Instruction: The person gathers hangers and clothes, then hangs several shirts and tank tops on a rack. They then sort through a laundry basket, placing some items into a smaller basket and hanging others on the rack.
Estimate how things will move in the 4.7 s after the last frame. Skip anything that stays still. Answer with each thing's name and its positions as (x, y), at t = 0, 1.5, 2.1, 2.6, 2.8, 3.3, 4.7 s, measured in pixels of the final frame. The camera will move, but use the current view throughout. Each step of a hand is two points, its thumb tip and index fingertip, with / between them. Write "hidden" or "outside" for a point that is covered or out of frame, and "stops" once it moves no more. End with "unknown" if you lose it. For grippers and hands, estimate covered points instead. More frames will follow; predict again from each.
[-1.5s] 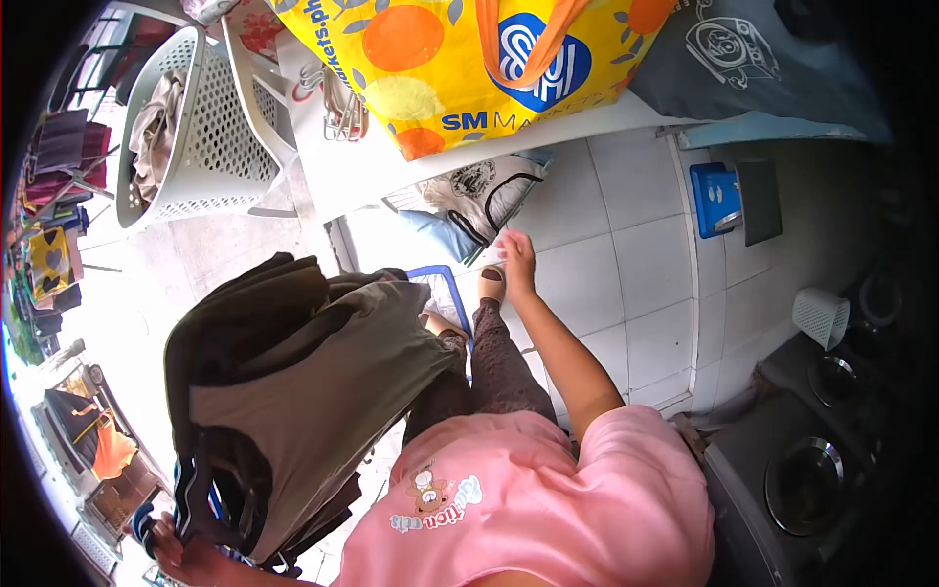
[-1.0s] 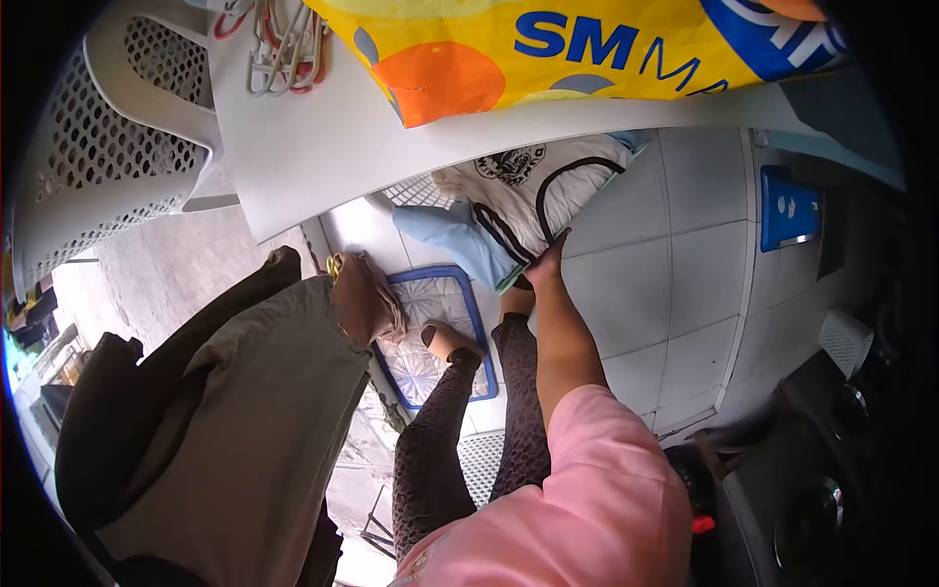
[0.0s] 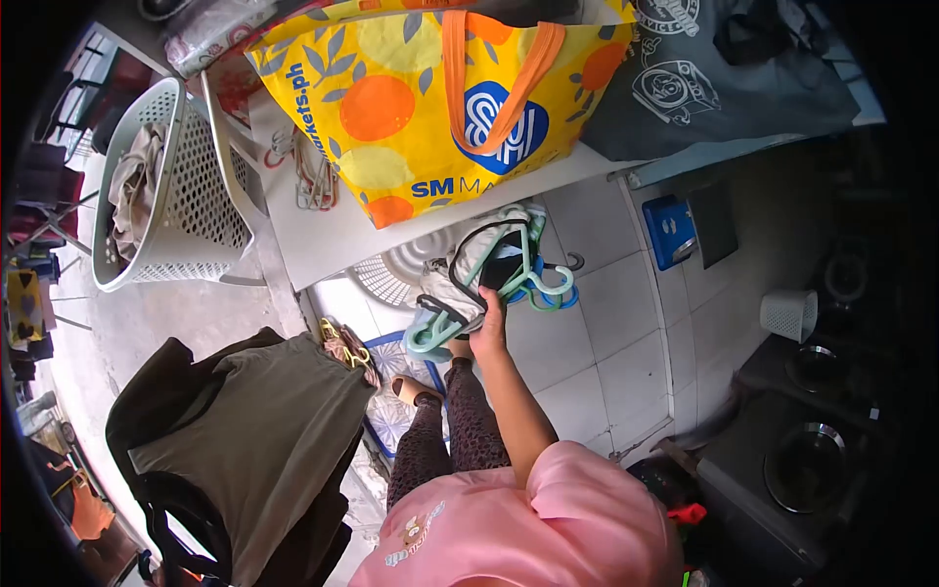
bunch of clothes on hangers: (242, 448) outside outside outside outside outside outside
bunch of light-colored clothes on hangers: (481, 276) outside hidden hidden hidden hidden hidden
light blue shirt on blue hanger: (433, 326) (241, 580) outside outside (275, 555) (323, 541) outside
olive T-shirt on black hanger: (161, 389) hidden hidden hidden hidden hidden outside
left hand: (145, 573)/(137, 554) outside outside outside outside outside outside
right hand: (483, 289)/(480, 283) outside outside outside outside (334, 423)/(336, 415) unknown

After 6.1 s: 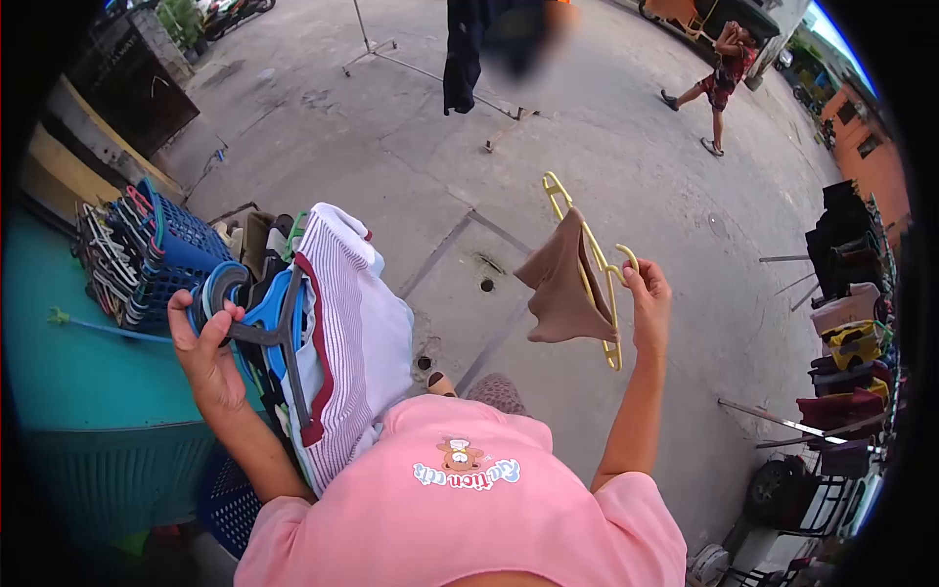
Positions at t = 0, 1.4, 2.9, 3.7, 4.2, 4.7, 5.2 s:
bunch of clothes on hangers: (308, 345) (302, 54) outside outside outside outside outside
brown tank top on yellow hanger: (569, 282) (373, 47) outside outside outside outside outside
white striped shirt with maroon collar on hanger: (352, 338) (319, 57) outside outside outside outside outside
light blue shirt on blue hanger: (286, 352) (299, 58) hidden hidden hidden hidden hidden
olive T-shirt on black hanger: (258, 242) (287, 32) hidden hidden hidden hidden hidden
left hand: (220, 316)/(188, 292) (285, 44)/(269, 45) outside outside outside outside outside
right hand: (624, 270)/(621, 265) (398, 29)/(397, 31) outside outside outside outside outside

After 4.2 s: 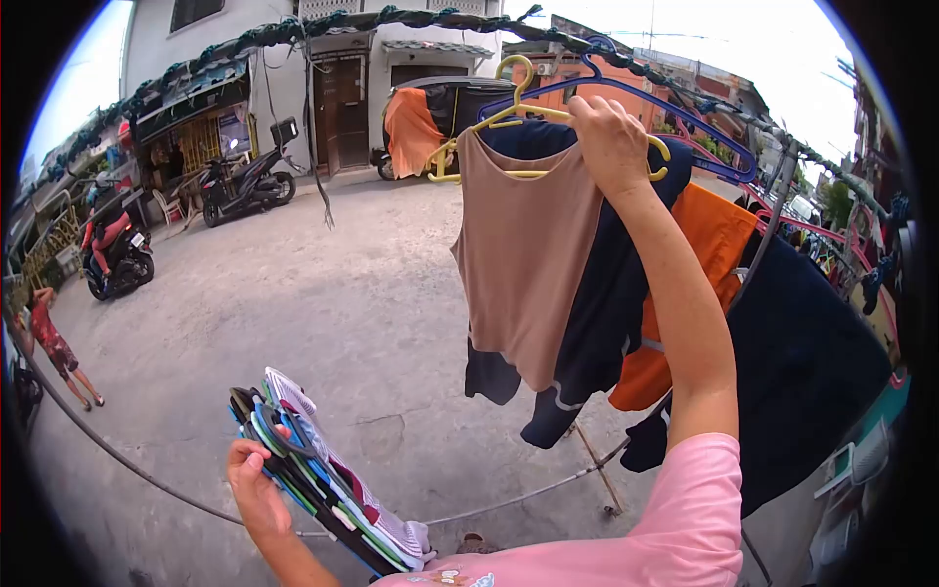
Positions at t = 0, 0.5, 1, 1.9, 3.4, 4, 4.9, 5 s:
bunch of clothes on hangers: (335, 481) (353, 444) (368, 411) (385, 418) (388, 387) (389, 386) (355, 391) (354, 391)
brown tank top on yellow hanger: (525, 242) (535, 199) (538, 83) stops
white striped shirt with maroon collar on hanger: (349, 473) (370, 430) (409, 404) (518, 204) (507, 196) (529, 212) (497, 178) (497, 178)
light blue shirt on blue hanger: hidden hidden hidden (427, 393) (435, 359) (445, 363) (439, 386) (430, 343)
white tank top on blue hanger: hidden hidden (373, 445) (393, 463) (386, 430) (387, 431) (365, 432) (361, 433)
left hand: (255, 458)/(261, 453) (265, 411)/(270, 398) (283, 366)/(304, 335) (277, 388)/(285, 346) (279, 366)/(275, 313) (298, 355)/(292, 301) (272, 358)/(268, 302) (267, 361)/(265, 304)
right hand: (574, 118)/(582, 115) (581, 73)/(586, 69) (361, 373)/(354, 357) (517, 61)/(520, 37) (548, 91)/(543, 72) (577, 91)/(571, 81) (360, 345)/(358, 332) (381, 266)/(383, 246)

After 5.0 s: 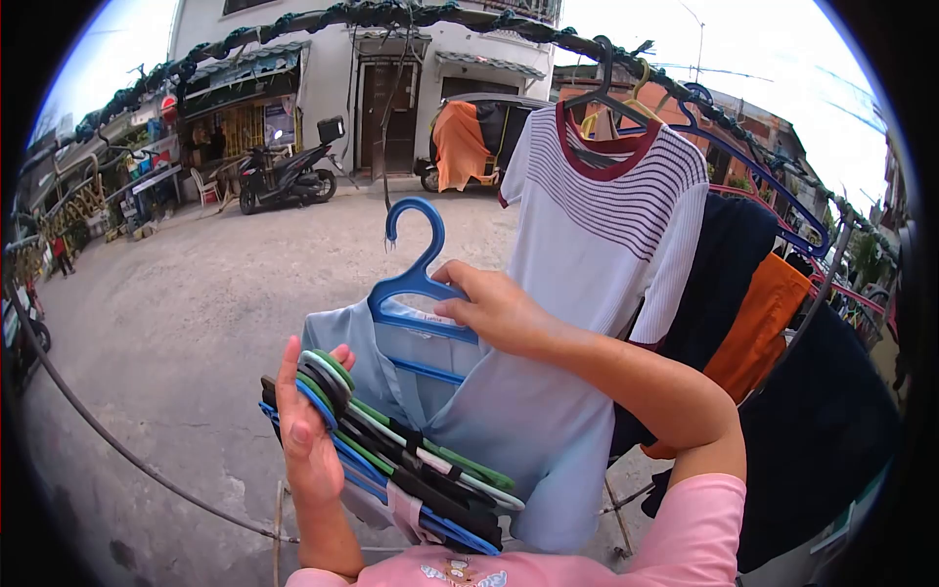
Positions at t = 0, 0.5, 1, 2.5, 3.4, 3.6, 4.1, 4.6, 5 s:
bunch of clothes on hangers: (399, 462) (393, 460) (391, 468) (365, 473) (330, 482) (318, 486) (342, 516) (387, 539) (322, 523)
light blue shirt on blue hanger: (491, 411) (510, 246) (537, 273) stops
black tank top on green hanger: (425, 448) (417, 438) (415, 437) (458, 254) stops
cream printed tank top on mint hanger: hidden (437, 465) (443, 457) (406, 458) (465, 285) (471, 280) (430, 279) (406, 276) (406, 276)
gray-green tank top on black hanger: hidden hidden hidden hidden (363, 462) (347, 467) (369, 493) (403, 507) (380, 462)
black shirt on green hanger: hidden hidden hidden hidden hidden hidden hidden (477, 567) (406, 564)
white tank top on blue hanger: (403, 511) (399, 506) (406, 507) (376, 513) (349, 518) (334, 522) (354, 553) (396, 567) (327, 557)
left hand: (297, 427)/(296, 338) (310, 432)/(300, 353) (319, 444)/(291, 359) (290, 441)/(258, 348) (261, 442)/(250, 363) (256, 447)/(245, 365) (265, 473)/(247, 381) (268, 506)/(228, 406) (264, 470)/(241, 370)
right hand: (438, 306)/(442, 282) (559, 70)/(566, 54) (428, 230)/(444, 202) (353, 419)/(357, 399) (516, 23)/(496, 6) (492, 41)/(485, 30) (434, 62)/(437, 49) (340, 488)/(318, 464) (370, 414)/(346, 395)

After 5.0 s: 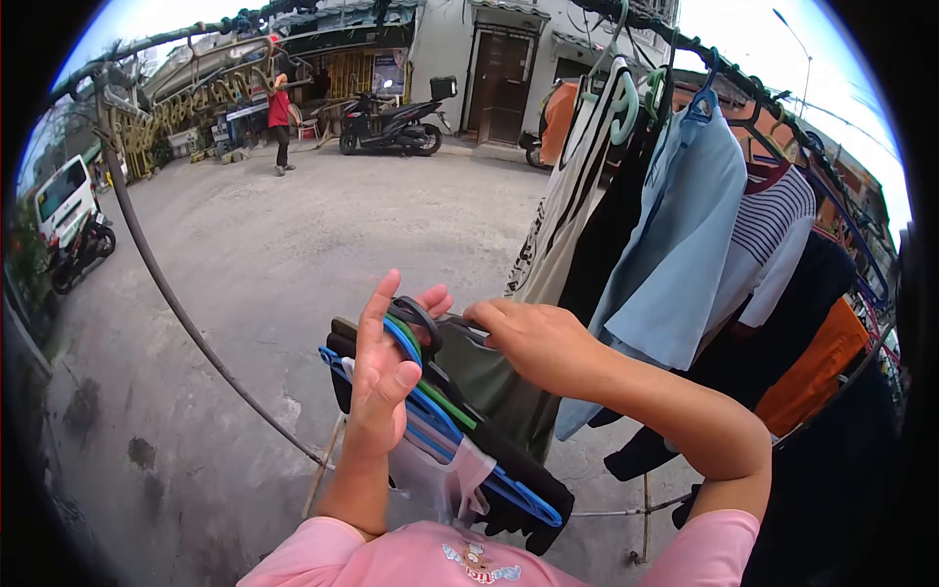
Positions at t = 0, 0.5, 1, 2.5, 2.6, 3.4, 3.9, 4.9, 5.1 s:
bunch of clothes on hangers: (448, 433) (330, 366) (338, 337) (318, 342) (312, 346) (286, 307) (375, 194) hidden hidden
gray-green tank top on black hanger: (499, 389) (395, 305) (438, 330) (389, 247) stops
olive T-shirt on black hanger: (425, 374) (330, 283) (350, 323) (412, 256) (439, 226) (440, 200) stops
black shirt on green hanger: (521, 484) (399, 435) (376, 423) (381, 407) (372, 409) (346, 375) (416, 217) (362, 165) (377, 177)
white tank top on blue hanger: (440, 470) (302, 367) (307, 350) (282, 332) (281, 339) (228, 277) (318, 202) (314, 131) (320, 149)
left hand: (416, 365)/(393, 271) (388, 303)/(351, 235) (337, 246)/(311, 215) (288, 225)/(268, 203) (290, 231)/(271, 210) (240, 184)/(244, 160) (229, 175)/(232, 142) outside outside
right hand: (499, 343)/(480, 320) (461, 285)/(445, 263) (482, 286)/(478, 274) (432, 143)/(434, 125) (465, 59)/(461, 39) (307, 289)/(323, 233) (372, 28)/(382, 25) outside outside

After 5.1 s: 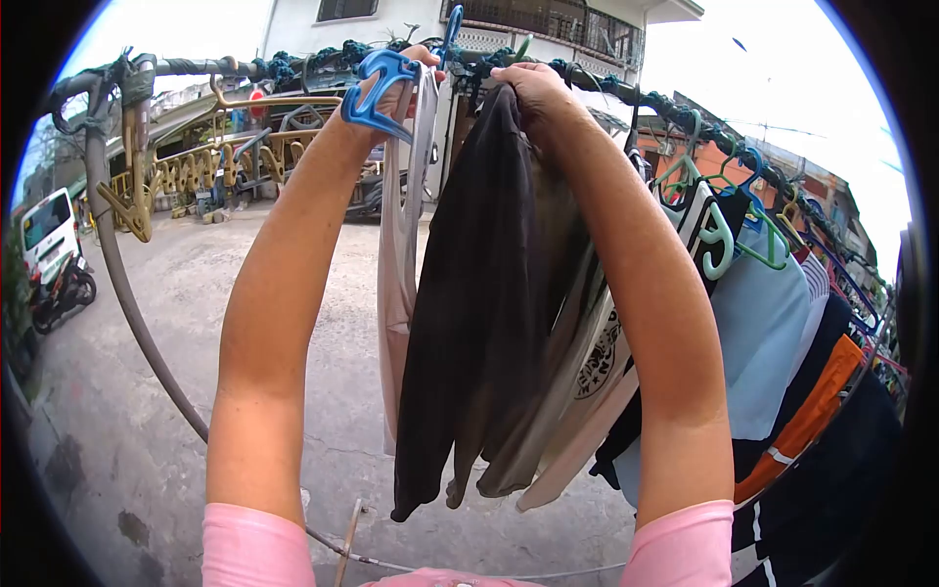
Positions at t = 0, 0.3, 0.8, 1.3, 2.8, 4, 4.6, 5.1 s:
black shirt on green hanger: (469, 293) (472, 278) (419, 287) (350, 332) stops
white tank top on blue hanger: (402, 257) (417, 256) (386, 152) (316, 167) stops
tan clip hanger with pegs: (235, 158) (235, 158) (235, 158) (221, 151) (259, 143) (251, 196) (262, 169) (315, 206)
left hand: (432, 59)/(434, 66) (430, 61)/(436, 64) (434, 116)/(436, 100) (177, 283)/(172, 261) (183, 127)/(188, 115) (286, 164)/(306, 165) (316, 183)/(317, 185) (298, 154)/(297, 159)
right hand: (492, 71)/(499, 66) (505, 70)/(505, 72) (491, 91)/(504, 56) (323, 100)/(340, 87) (342, 29)/(333, 35) (291, 70)/(305, 74) (326, 13)/(320, 14) (419, 27)/(406, 16)

